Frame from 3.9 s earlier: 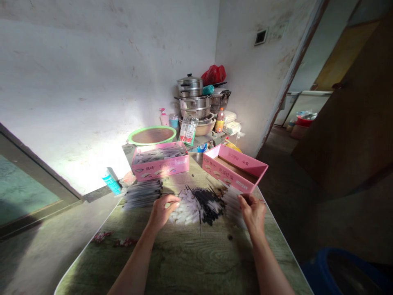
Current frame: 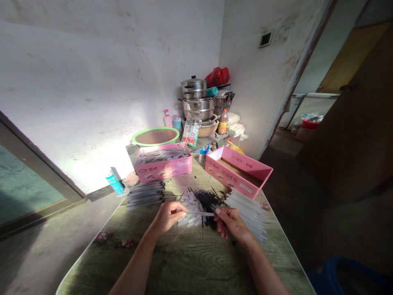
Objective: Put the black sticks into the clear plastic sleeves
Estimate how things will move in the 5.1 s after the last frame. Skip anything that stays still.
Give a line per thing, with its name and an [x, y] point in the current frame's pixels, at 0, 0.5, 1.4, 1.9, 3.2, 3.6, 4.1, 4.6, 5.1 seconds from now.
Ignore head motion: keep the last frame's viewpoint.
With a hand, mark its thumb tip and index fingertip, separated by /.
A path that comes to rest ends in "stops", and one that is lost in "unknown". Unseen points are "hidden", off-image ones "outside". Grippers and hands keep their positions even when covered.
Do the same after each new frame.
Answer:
clear plastic sleeve: [200, 214] [200, 215] [197, 213] [192, 201] [201, 212] [178, 197] [198, 212] [201, 215] [242, 199]
left hand: [184, 214]/[186, 215] [184, 214]/[185, 215] [183, 213]/[184, 214] [179, 207]/[180, 207] [184, 213]/[185, 213] [172, 203]/[174, 204] [186, 213]/[187, 212] [189, 216]/[189, 218] [185, 208]/[188, 207]
right hand: [216, 211]/[217, 220] [215, 212]/[217, 222] [218, 212]/[222, 217] [227, 205]/[225, 208] [217, 210]/[218, 219] [237, 201]/[235, 207] [215, 209]/[215, 222] [214, 213]/[218, 223] [244, 199]/[244, 203]

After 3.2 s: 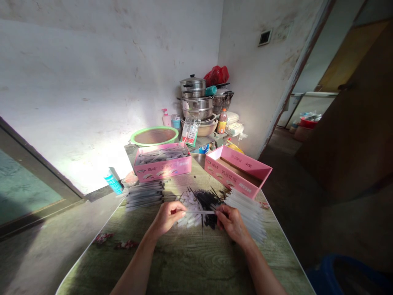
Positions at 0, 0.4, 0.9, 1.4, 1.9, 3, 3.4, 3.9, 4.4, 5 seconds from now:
clear plastic sleeve: [201, 212] [178, 197] [198, 212] [200, 215] [241, 198] hidden hidden hidden hidden hidden
clear plastic sleeve: hidden hidden hidden hidden hidden [126, 202] [132, 203] [147, 206] [166, 202] [201, 211]
left hand: [184, 213]/[185, 213] [172, 203]/[174, 204] [186, 213]/[187, 212] [189, 216]/[189, 218] [185, 208]/[187, 207] [123, 208]/[128, 200] [127, 211]/[131, 207] [142, 211]/[144, 207] [161, 205]/[162, 204] [187, 215]/[190, 212]
right hand: [217, 210]/[218, 219] [237, 201]/[235, 206] [215, 209]/[215, 222] [214, 213]/[217, 223] [244, 199]/[243, 202] [233, 203]/[234, 202] [234, 203]/[235, 202] [233, 203]/[234, 202] [222, 205]/[223, 215] [218, 207]/[218, 216]

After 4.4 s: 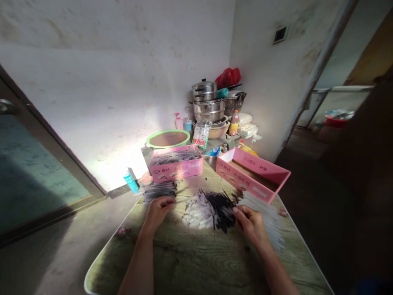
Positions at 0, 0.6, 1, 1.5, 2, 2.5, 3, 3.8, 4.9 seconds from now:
clear plastic sleeve: [179, 202] [213, 213] [212, 215] [213, 215] [212, 216] [212, 216] [212, 216] [210, 211] [208, 205]
left hand: [174, 205]/[176, 203] [199, 216]/[202, 213] [198, 214]/[200, 214] [198, 215]/[200, 214] [198, 215]/[200, 215] [198, 215]/[200, 215] [197, 215]/[199, 215] [195, 212]/[197, 211] [193, 209]/[195, 207]
right hand: [235, 208]/[236, 219] [231, 210]/[230, 220] [229, 214]/[231, 223] [230, 216]/[230, 223] [229, 214]/[230, 224] [226, 218]/[230, 225] [228, 215]/[229, 225] [229, 217]/[227, 216] [232, 212]/[229, 207]

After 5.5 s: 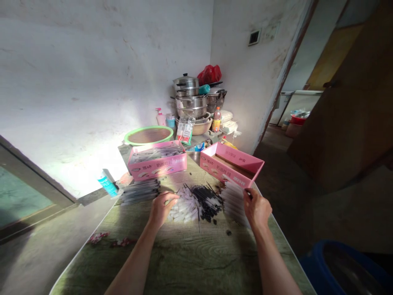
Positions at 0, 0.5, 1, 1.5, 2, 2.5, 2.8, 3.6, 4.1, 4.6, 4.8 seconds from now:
clear plastic sleeve: hidden hidden [120, 201] [140, 204] [145, 201] [149, 198] [159, 196] [194, 204] [194, 208] stops
small black cap: [228, 233] [228, 233] [228, 233] [228, 233] [228, 233] [226, 229] [222, 207] hidden hidden hidden hidden
left hand: [175, 200]/[179, 199] [164, 196]/[168, 191] [117, 210]/[120, 202] [135, 208]/[134, 205] [139, 208]/[139, 207] [145, 203]/[145, 202] [157, 200]/[157, 198] [179, 207]/[180, 206] stops
right hand: [245, 192]/[245, 191] [240, 193]/[243, 190] [233, 195]/[235, 191] [235, 194]/[236, 191] [229, 203]/[229, 205] [230, 229]/[227, 228] [224, 209]/[222, 209] [211, 199]/[210, 211] [209, 202]/[212, 214] stops

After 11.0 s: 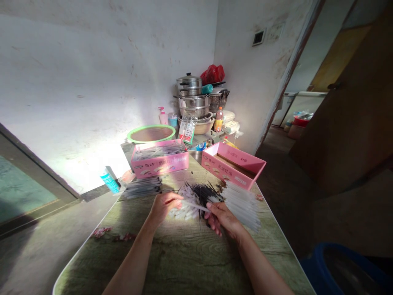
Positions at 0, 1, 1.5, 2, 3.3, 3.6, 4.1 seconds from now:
clear plastic sleeve: [196, 206] [192, 205] [188, 208] [188, 205] [210, 189] [236, 182] [236, 186]
left hand: [180, 201]/[182, 200] [181, 202]/[182, 202] [182, 199]/[184, 202] [181, 196]/[183, 199] [175, 192]/[178, 190] [174, 194]/[177, 189] [178, 197]/[183, 188]
right hand: [208, 203]/[206, 217] [203, 209]/[204, 217] [199, 217]/[195, 226] [197, 215]/[201, 227] [215, 198]/[214, 200] [243, 190]/[241, 189] [246, 189]/[245, 188]

